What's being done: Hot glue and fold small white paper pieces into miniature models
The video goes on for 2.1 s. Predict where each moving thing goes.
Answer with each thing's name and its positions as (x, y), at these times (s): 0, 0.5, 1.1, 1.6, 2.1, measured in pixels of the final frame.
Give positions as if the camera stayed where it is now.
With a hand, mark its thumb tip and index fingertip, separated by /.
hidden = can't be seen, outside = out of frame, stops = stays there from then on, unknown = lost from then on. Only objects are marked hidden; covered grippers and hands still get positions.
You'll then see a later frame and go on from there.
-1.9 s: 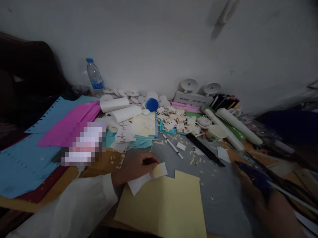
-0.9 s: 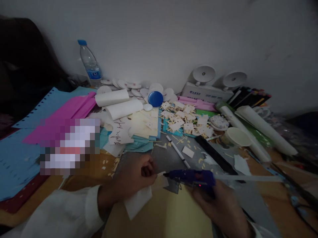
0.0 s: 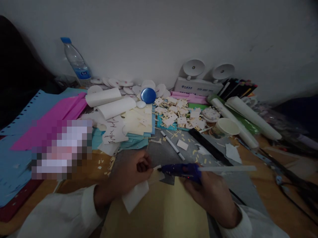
blue hot glue gun: (185, 171) (189, 175) (186, 171) (236, 174) (289, 196)
right hand: (188, 174)/(189, 168) (193, 177)/(192, 172) (189, 174)/(189, 170) (218, 173)/(223, 171) (263, 200)/(268, 208)

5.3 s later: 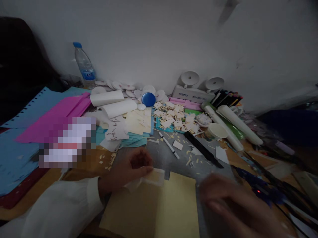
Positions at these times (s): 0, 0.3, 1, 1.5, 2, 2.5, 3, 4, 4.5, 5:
white paper strip with yellow patch: (148, 178) (149, 183) (152, 179) (152, 177) (145, 182) (141, 191) (159, 194) (153, 160) (168, 177) (174, 187)
left hand: (153, 168)/(149, 163) (152, 173)/(149, 167) (151, 172)/(151, 168) (153, 171)/(151, 167) (153, 168)/(147, 165) (155, 174)/(154, 174) (156, 172)/(155, 174) (141, 142)/(141, 144) (156, 160)/(154, 160) (166, 186)/(163, 190)
right hand: (199, 188)/(195, 192) (168, 164)/(163, 165) (159, 173)/(160, 177) (158, 171)/(160, 176) (158, 170)/(160, 175) (153, 175)/(159, 183) (159, 173)/(160, 174) (170, 173)/(178, 190) (167, 187)/(174, 162) (170, 195)/(174, 178)

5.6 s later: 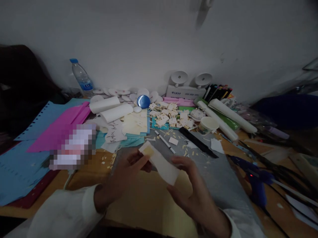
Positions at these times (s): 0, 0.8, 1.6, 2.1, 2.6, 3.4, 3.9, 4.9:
blue hot glue gun: (253, 172) (253, 172) (253, 172) (251, 160) (249, 145) (185, 154) (183, 155) (184, 157)
white paper strip with yellow patch: (160, 164) (158, 161) (152, 179) (141, 176) (152, 172) (154, 175) stops
left hand: (152, 155)/(150, 162) (155, 159)/(154, 166) (152, 162)/(153, 158) (146, 161)/(151, 156) (149, 157)/(148, 155) stops
right hand: (168, 184)/(172, 164) (159, 173)/(162, 173) unknown

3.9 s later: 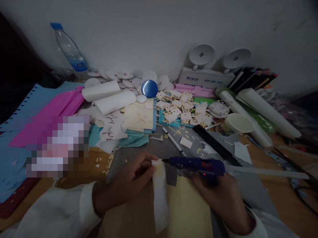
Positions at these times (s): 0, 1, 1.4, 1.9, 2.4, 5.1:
blue hot glue gun: (201, 167) (202, 170) (201, 172) (203, 174) (204, 176) (307, 198)
white paper strip with yellow patch: (160, 196) (160, 194) (160, 193) (159, 192) (159, 191) (145, 204)
right hand: (198, 170)/(198, 168) (198, 172)/(198, 173) (198, 174)/(199, 174) (199, 175)/(200, 175) (202, 178)/(202, 177) (251, 232)/(220, 206)

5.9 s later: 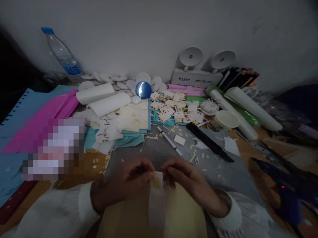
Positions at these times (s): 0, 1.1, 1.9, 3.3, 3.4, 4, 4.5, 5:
white paper strip with yellow patch: (157, 198) (156, 205) (163, 200) (158, 204) (157, 202) (158, 203) (164, 195) (172, 181)
left hand: (151, 173)/(153, 174) (151, 175)/(154, 176) (152, 171)/(152, 169) (153, 173)/(149, 179) (152, 170)/(150, 177) (153, 176)/(152, 178) (148, 177)/(152, 159) (148, 164)/(143, 168)
right hand: (167, 168)/(162, 171) (157, 173)/(160, 179) (163, 169)/(166, 182) (155, 183)/(159, 194) (155, 182)/(158, 193) (155, 182)/(157, 189) (160, 174)/(165, 183) (170, 162)/(174, 171)

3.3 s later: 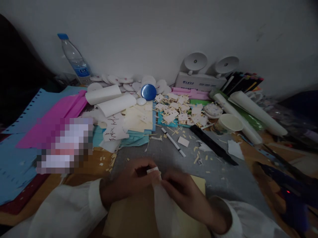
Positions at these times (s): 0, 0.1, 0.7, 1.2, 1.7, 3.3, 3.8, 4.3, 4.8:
white paper strip with yellow patch: (163, 202) (163, 200) (164, 201) (170, 192) (177, 180) (170, 202) (163, 172) (167, 175) (176, 207)
left hand: (158, 171)/(155, 177) (158, 169)/(155, 175) (159, 174)/(157, 176) (155, 174)/(158, 158) (155, 162)/(149, 166) (152, 158)/(151, 174) (152, 158)/(150, 163) (154, 159)/(154, 153) (160, 188)/(162, 175)
right hand: (160, 181)/(164, 192) (161, 180)/(163, 191) (160, 181)/(162, 187) (165, 173)/(170, 181) (176, 162)/(179, 171) (164, 180)/(170, 188) (170, 170)/(170, 171) (175, 171)/(167, 172) (165, 183)/(172, 197)

